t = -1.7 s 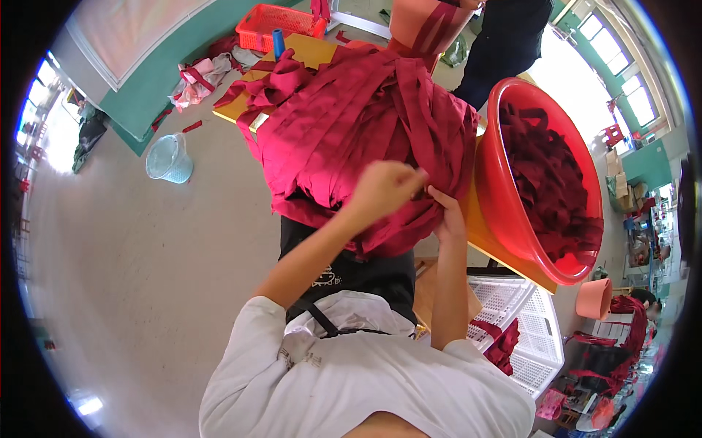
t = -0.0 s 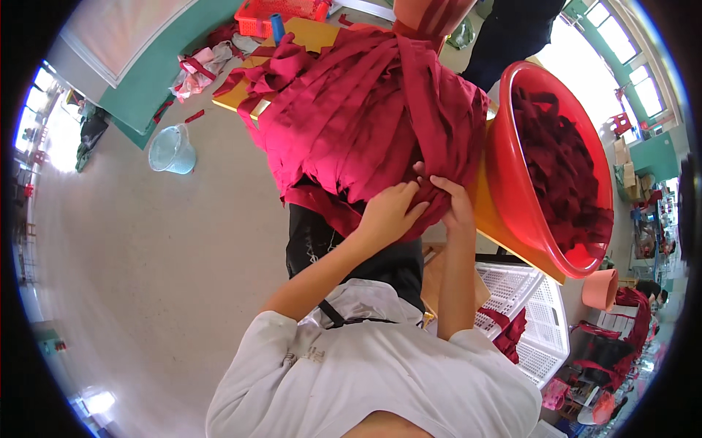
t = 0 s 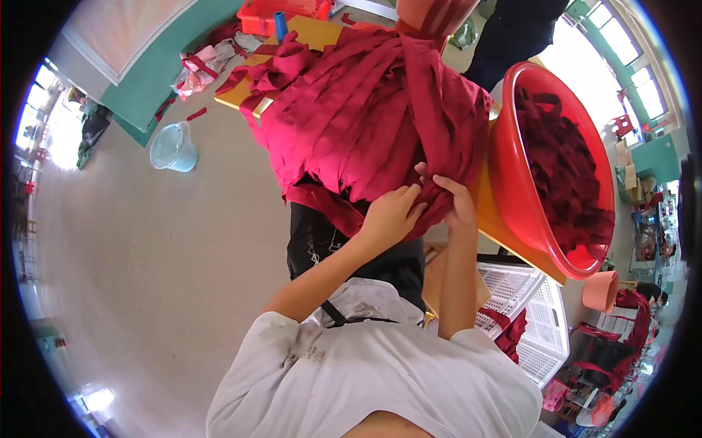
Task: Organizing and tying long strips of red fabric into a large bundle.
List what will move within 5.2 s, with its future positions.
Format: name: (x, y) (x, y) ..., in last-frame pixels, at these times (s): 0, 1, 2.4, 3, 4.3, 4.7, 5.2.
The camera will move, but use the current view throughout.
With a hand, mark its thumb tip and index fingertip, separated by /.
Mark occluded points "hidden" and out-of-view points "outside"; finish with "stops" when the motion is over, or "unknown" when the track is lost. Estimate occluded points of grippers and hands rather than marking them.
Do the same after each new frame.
left hand: (424, 202)/(413, 199) (364, 193)/(360, 196) (371, 139)/(362, 141) (333, 129)/(324, 119) (372, 133)/(362, 131) (406, 145)/(393, 148) (345, 125)/(335, 125)

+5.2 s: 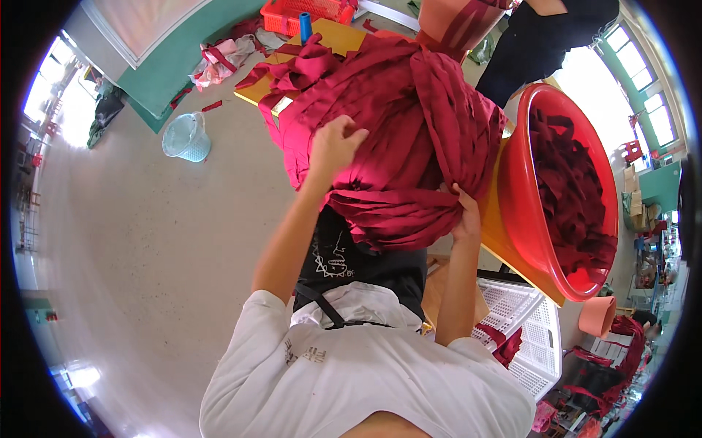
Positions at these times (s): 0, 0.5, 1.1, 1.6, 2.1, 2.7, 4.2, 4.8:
bunch of red fabric strips: (464, 172) (461, 173) (461, 173) (461, 172) (462, 168) (461, 174) (464, 189) (440, 172)
left hand: (363, 132)/(354, 130) (403, 169)/(397, 172) (346, 112)/(341, 109) (344, 113)/(346, 103) (413, 178)/(412, 183) (395, 265)/(393, 263) (391, 299)/(398, 276) (460, 412)/(482, 416)
right hand: (459, 191)/(450, 180) (450, 188)/(441, 183) (450, 195)/(443, 191) (450, 193)/(443, 191) (448, 185)/(435, 184) (449, 192)/(443, 184) (461, 207)/(443, 182) (428, 180)/(421, 172)

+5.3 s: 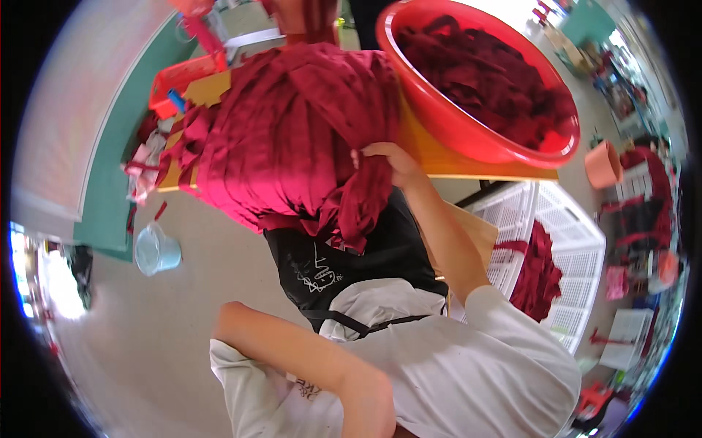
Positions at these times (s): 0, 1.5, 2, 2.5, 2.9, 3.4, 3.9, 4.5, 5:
left hand: (442, 340)/(465, 345) (307, 158)/(306, 170) (344, 168)/(344, 171) (317, 169)/(308, 173) (320, 161)/(312, 167) (333, 160)/(321, 157) (331, 154)/(330, 161) (322, 164)/(315, 168) (325, 153)/(324, 164)
right hand: (367, 147)/(353, 149) (368, 149)/(360, 147) (352, 151)/(343, 151) (358, 152)/(353, 152) (360, 152)/(351, 153) (361, 153)/(357, 158) (359, 152)/(342, 155) (363, 147)/(355, 148) (359, 145)/(346, 149)

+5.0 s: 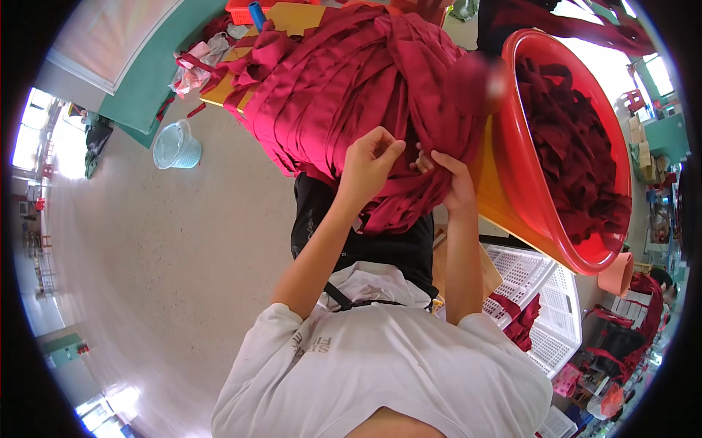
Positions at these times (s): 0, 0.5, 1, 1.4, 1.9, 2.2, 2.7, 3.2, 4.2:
left hand: (399, 143)/(392, 151) (375, 141)/(365, 139) (427, 162)/(421, 163) (383, 142)/(373, 142) (376, 125)/(365, 124) (373, 121)/(363, 116) (370, 99)/(361, 106) (426, 160)/(419, 161) (400, 143)/(401, 141)
right hand: (436, 152)/(421, 148) (443, 154)/(432, 149) (435, 150)/(429, 148) (441, 161)/(432, 150) (437, 152)/(431, 152) (437, 153)/(431, 154) (437, 151)/(427, 145) (437, 150)/(424, 139) (443, 155)/(434, 161)

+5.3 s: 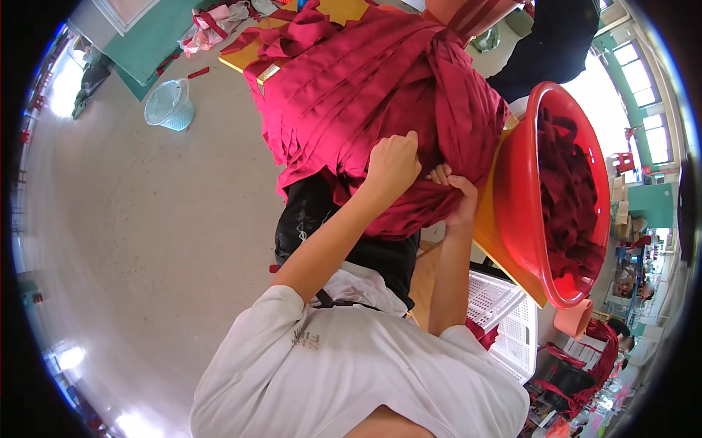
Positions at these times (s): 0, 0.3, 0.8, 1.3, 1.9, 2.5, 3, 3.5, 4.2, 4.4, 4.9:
bunch of red fabric strips: (467, 159) (463, 157) (465, 162) (465, 161) (468, 158) (477, 156) (474, 160) (477, 157) stops
left hand: (418, 150)/(405, 148) (429, 165)/(428, 160) (393, 146)/(383, 141) (421, 152)/(410, 165) (433, 159)/(427, 159) (422, 146)/(411, 144) (443, 156)/(439, 158) (443, 177)/(436, 183) (442, 163)/(435, 158) (444, 151)/(438, 141) (449, 154)/(449, 152)
right hand: (455, 179)/(448, 174) (449, 179)/(446, 165) (452, 182)/(442, 164) (454, 178)/(440, 161) (453, 177)/(447, 164) (473, 173)/(461, 160) (461, 177)/(458, 162) (475, 174)/(463, 169) (476, 174)/(466, 171) (475, 171)/(465, 169) (480, 169)/(469, 167)

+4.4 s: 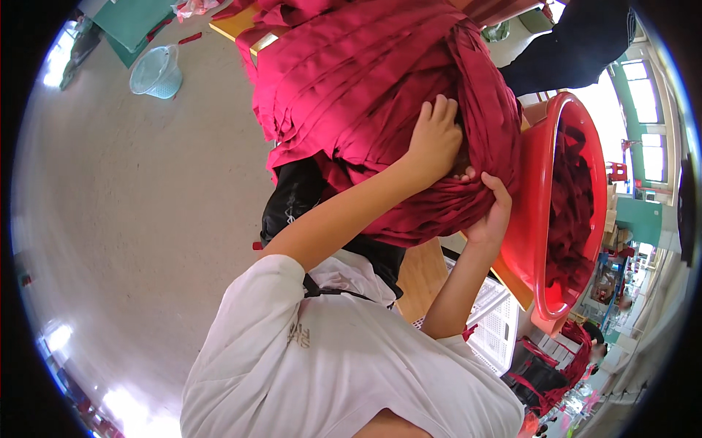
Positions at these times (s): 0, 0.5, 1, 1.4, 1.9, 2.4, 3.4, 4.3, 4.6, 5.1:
bunch of red fabric strips: (491, 158) (493, 157) (489, 161) (497, 159) (495, 159) (492, 160) (490, 162) (514, 169) (505, 170) (495, 173)
left hand: (452, 146)/(448, 135) (459, 151)/(458, 148) (465, 177)/(470, 172) (449, 148)/(439, 151) (467, 175)/(464, 171) (425, 148)/(418, 136) (460, 175)/(462, 168) (445, 154)/(433, 152) (435, 133)/(426, 131) (430, 133)/(416, 121)
right hand: (485, 175)/(474, 171) (490, 174)/(479, 169) (486, 178)/(474, 170) (496, 175)/(485, 165) (491, 173)/(470, 156) (489, 179)/(476, 168) (486, 180)/(472, 168) (519, 184)/(512, 169) (508, 187)/(498, 177) (492, 185)/(486, 175)

